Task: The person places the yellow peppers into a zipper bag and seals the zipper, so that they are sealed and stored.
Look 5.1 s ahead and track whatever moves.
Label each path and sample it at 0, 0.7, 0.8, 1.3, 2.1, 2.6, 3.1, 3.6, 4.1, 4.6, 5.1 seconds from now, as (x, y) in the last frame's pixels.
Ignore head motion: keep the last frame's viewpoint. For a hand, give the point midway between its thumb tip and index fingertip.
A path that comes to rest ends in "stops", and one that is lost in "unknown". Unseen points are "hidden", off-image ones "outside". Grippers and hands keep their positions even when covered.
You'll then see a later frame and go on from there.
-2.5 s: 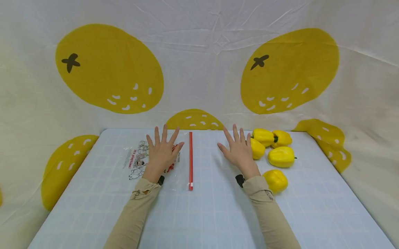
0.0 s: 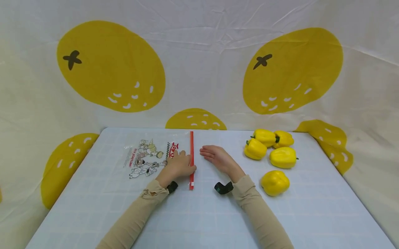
clear printed zipper bag with red seal: (157, 159) (157, 159) (157, 159) (164, 158) (169, 156) (172, 150) stops
yellow bell pepper: (255, 149) (255, 149) (255, 149) (255, 149) (255, 149) (255, 149) (255, 149) (254, 148) (253, 148) (244, 139) (222, 127)
left hand: (192, 166) (189, 163) (189, 163) (193, 161) (196, 169) (197, 161) stops
right hand: (204, 149) (199, 151) (198, 151) (194, 156) (199, 157) (203, 155) (221, 139) (250, 144) (248, 148) (242, 137) (228, 123)

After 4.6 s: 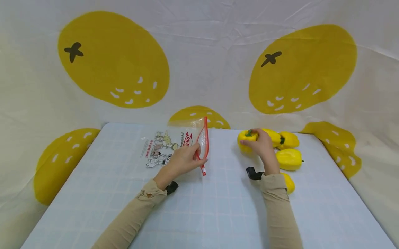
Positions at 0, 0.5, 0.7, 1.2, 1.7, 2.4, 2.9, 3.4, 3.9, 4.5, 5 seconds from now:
yellow bell pepper: (248, 140) (227, 126) (216, 134) (209, 141) (205, 141) (199, 141) stops
right hand: (246, 137) (233, 122) (222, 131) (210, 140) (209, 139) (206, 143) (204, 141) (216, 141) (278, 157) (286, 183) (282, 183)

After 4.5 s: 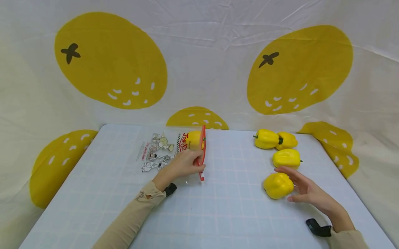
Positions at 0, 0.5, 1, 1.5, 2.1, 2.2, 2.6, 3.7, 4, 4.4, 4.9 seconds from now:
yellow bell pepper: (196, 140) (196, 140) (196, 140) (196, 140) (195, 140) (195, 140) (195, 140) (190, 140) (185, 139) (182, 138) (178, 136)
yellow bell pepper: (278, 185) (278, 186) (267, 163) (243, 134) (225, 125) (220, 129) (216, 140) (207, 142) (203, 142) (199, 142) (197, 141)
right hand: (285, 183) (281, 184) (270, 162) (246, 133) (230, 121) (225, 126) (220, 137) (209, 140) (209, 139) (208, 143) (207, 143)

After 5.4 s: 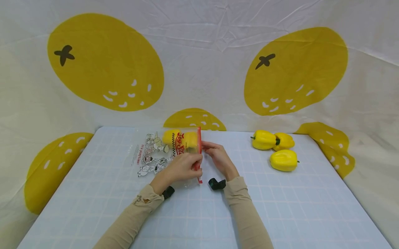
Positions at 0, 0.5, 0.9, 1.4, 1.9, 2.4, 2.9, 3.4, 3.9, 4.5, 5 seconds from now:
yellow bell pepper: (264, 140) (264, 140) (264, 140) (262, 141) (261, 139) (248, 129) (218, 139) (202, 154) (196, 157) (192, 156) (188, 153)
right hand: (203, 147) (203, 148) (229, 137) (258, 136) (257, 136) (248, 124) (223, 136) (205, 153) (202, 158) (201, 159) (199, 162)

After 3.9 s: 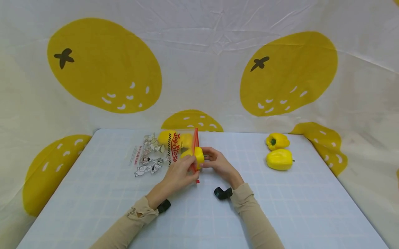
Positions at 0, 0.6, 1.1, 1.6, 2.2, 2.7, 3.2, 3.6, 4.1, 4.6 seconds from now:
yellow bell pepper: (193, 157) (189, 156) (185, 153) stops
yellow bell pepper: (279, 160) (279, 160) (279, 160) (279, 160) (279, 160) (279, 160) (278, 159) (275, 153) (246, 140) (212, 148)
right hand: (199, 158) (198, 159) (196, 162) (204, 159) (282, 137) (293, 155) (287, 156) (283, 147) (252, 134) (215, 143)

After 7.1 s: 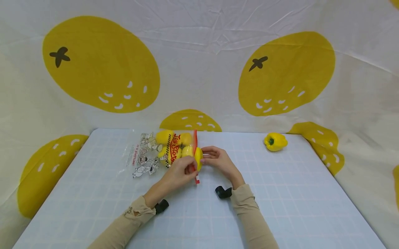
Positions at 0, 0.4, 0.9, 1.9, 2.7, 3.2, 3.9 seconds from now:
yellow bell pepper: (170, 156) (169, 156) (165, 156) (162, 156) stops
yellow bell pepper: (191, 158) (191, 157) (187, 155) (185, 153) stops
yellow bell pepper: (276, 142) (276, 142) (276, 142) (276, 142) (276, 142) (273, 141) (269, 131)
right hand: (200, 156) (200, 157) (196, 160) (209, 153) (270, 135) (270, 140) (270, 130)

